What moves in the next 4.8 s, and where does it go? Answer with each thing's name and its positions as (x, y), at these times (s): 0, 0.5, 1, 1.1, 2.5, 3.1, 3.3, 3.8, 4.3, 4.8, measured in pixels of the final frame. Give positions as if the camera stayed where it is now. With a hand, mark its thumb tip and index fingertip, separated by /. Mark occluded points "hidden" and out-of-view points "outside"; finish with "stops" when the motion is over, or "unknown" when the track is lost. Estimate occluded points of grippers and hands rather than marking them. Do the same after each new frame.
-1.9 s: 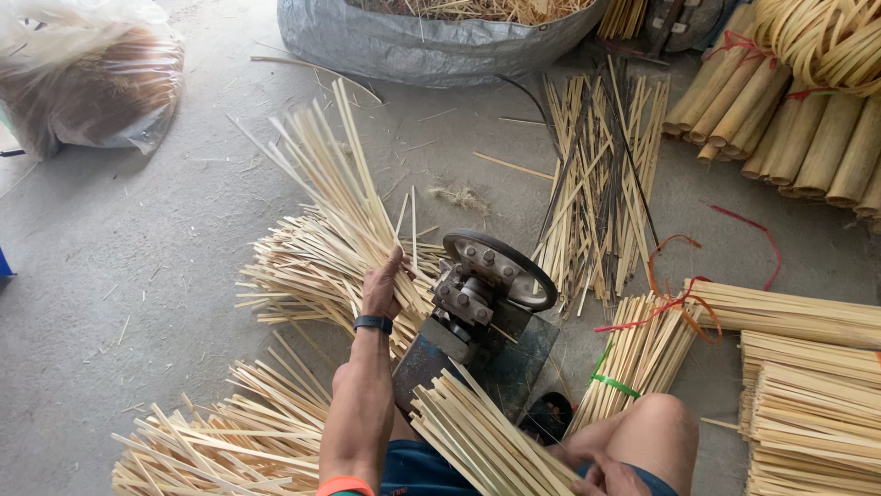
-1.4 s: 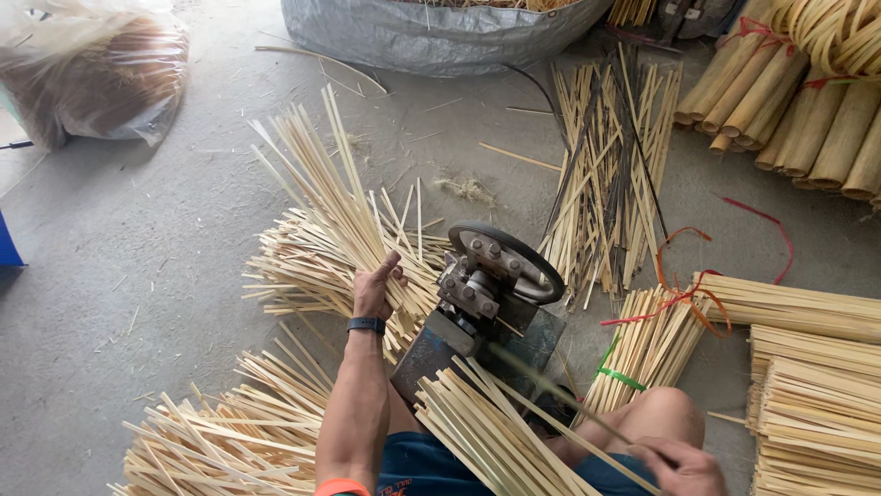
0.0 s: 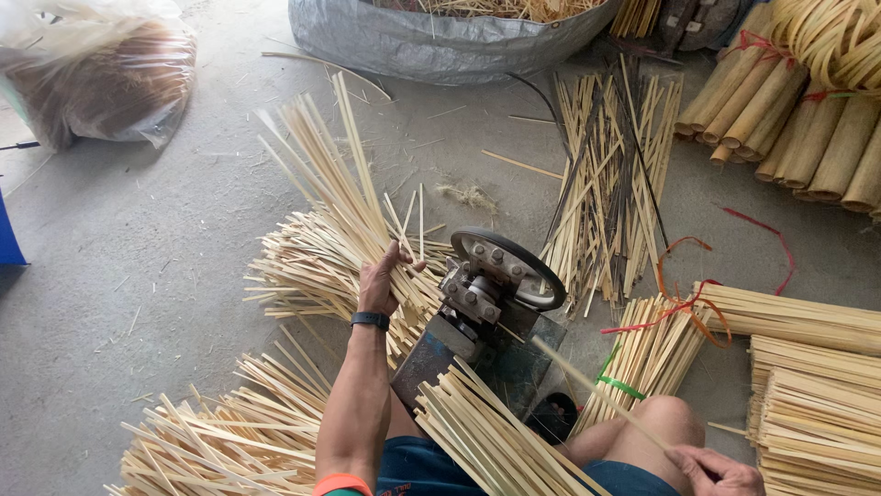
bunch of thin pale bamboo strips: (344, 193) (345, 197) (357, 197) (358, 193) (340, 203) (180, 350) (188, 432) (233, 452) hidden hidden
large loose bundle of bamboo slats: (496, 438) (496, 438) (496, 438) (496, 438) (504, 444) (513, 456) (506, 462) (526, 470) stops
single bamboo slat: hidden hidden hidden hidden hidden hidden hidden (596, 457) (631, 422) (366, 208)
left hand: (393, 245)/(397, 247) (403, 254)/(401, 253) (411, 254)/(414, 249) (412, 253)/(413, 246) (388, 234)/(395, 233) (273, 368)/(262, 372) (277, 442)/(260, 451) (314, 438)/(257, 473) (358, 309)/(346, 302) (418, 245)/(426, 243)
right hand: (662, 450)/(665, 448) (646, 422)/(649, 417) (617, 405)/(617, 403) (600, 398)/(603, 398) (565, 468)/(564, 457) (565, 469)/(571, 458) (560, 472)/(565, 459) (613, 473)/(609, 462) (601, 404)/(603, 390) (589, 453)/(595, 444)

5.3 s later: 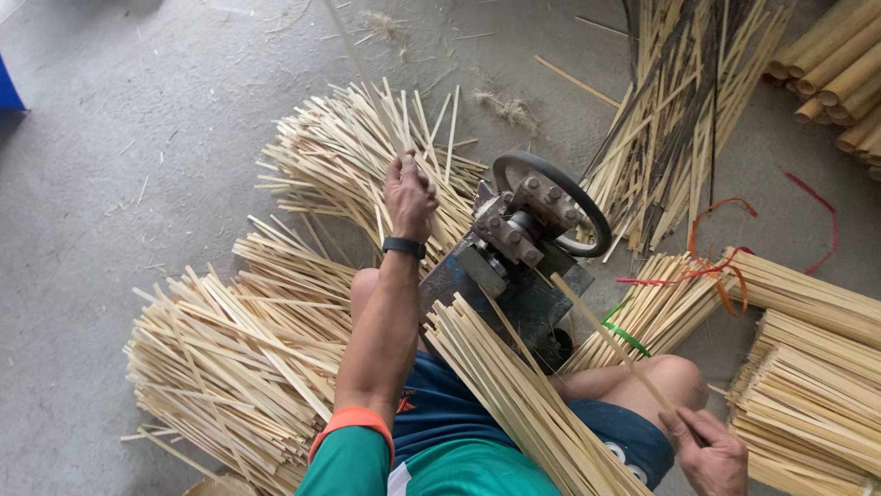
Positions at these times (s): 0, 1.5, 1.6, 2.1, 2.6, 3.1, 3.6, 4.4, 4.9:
large loose bundle of bamboo slats: (530, 411) (530, 397) (544, 403) (584, 429) (595, 433) stops
small bunch of thin pale bamboo strips: hidden (417, 110) (416, 107) (401, 112) (410, 101) (435, 102) (417, 95) (435, 100) (391, 94)
single bamboo slat: hidden hidden hidden hidden (672, 400) (634, 344) (351, 40) hidden hidden
single bamboo slat: hidden hidden hidden hidden hidden hidden (665, 415) (605, 312) (330, 49)
left hand: (407, 158)/(414, 151) (442, 159)/(452, 166) (443, 158)/(453, 165) (425, 150)/(434, 157) (434, 153)/(440, 160) (460, 162)/(463, 171) (440, 137)/(443, 147) (461, 153)/(469, 168) (417, 137)/(429, 145)
right hand: (662, 417)/(664, 409) (539, 431)/(542, 364) (562, 417)/(559, 362) (588, 412)/(596, 395) (663, 397)/(657, 392) (633, 355)/(639, 350) (641, 403)/(639, 395) (618, 360)/(629, 351) (659, 400)/(656, 397)

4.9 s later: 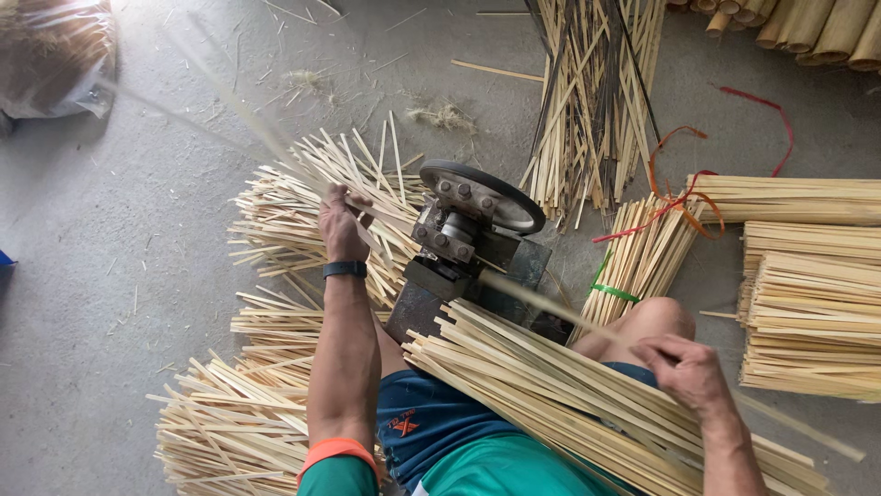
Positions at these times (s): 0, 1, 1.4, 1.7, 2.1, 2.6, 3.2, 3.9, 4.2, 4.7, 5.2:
small bunch of thin pale bamboo strips: (292, 158) (302, 154) (301, 152) (323, 159) (306, 150) (306, 156) (329, 155) (291, 167) (317, 157) (324, 153) (305, 164)
single bamboo slat: hidden (630, 366) (640, 336) (529, 275) (258, 146) hidden hidden hidden hidden hidden hidden
single bamboo slat: hidden hidden hidden hidden (618, 363) (660, 353) (363, 190) hidden hidden hidden hidden
single bamboo slat: hidden hidden hidden hidden hidden hidden (606, 355) (662, 341) (610, 312) (310, 167) hidden
single bamboo slat: hidden hidden hidden hidden hidden hidden hidden hidden hidden (610, 371) (669, 359)
left hand: (329, 187)/(345, 189) (349, 180)/(356, 186) (359, 183)/(362, 190) (373, 190)/(374, 192) (352, 182)/(360, 189) (348, 185)/(349, 193) (372, 189)/(374, 191) (328, 191)/(337, 202) (375, 194)/(371, 193) (368, 188)/(373, 192) (344, 187)/(348, 198)
right hand: (636, 355)/(636, 353) (605, 360)/(606, 354) (589, 314)/(589, 306) (592, 322)/(599, 309) (597, 363)/(594, 356) (592, 322)/(595, 310) (590, 349)/(590, 342) (626, 331)/(622, 322) (568, 308)/(564, 295) (583, 360)/(579, 350) (583, 325)/(582, 311)

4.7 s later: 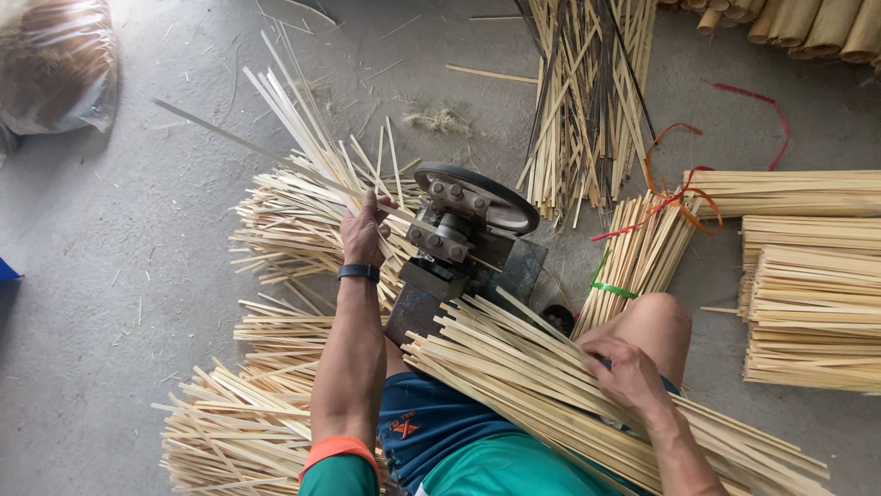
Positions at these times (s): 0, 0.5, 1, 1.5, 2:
small bunch of thin pale bamboo strips: (324, 158) (305, 169) (315, 167) (298, 171) (320, 163)
single bamboo slat: (613, 369) (671, 356) (462, 245) hidden hidden
single bamboo slat: hidden hidden hidden (656, 342) (528, 278)
left hand: (368, 192)/(373, 196) (343, 191)/(348, 203) (366, 195)/(365, 197) (337, 189)/(343, 196) (371, 199)/(369, 198)
right hand: (586, 359)/(582, 349) (584, 323)/(583, 310) (589, 333)/(598, 325) (612, 328)/(611, 320) (585, 313)/(595, 306)

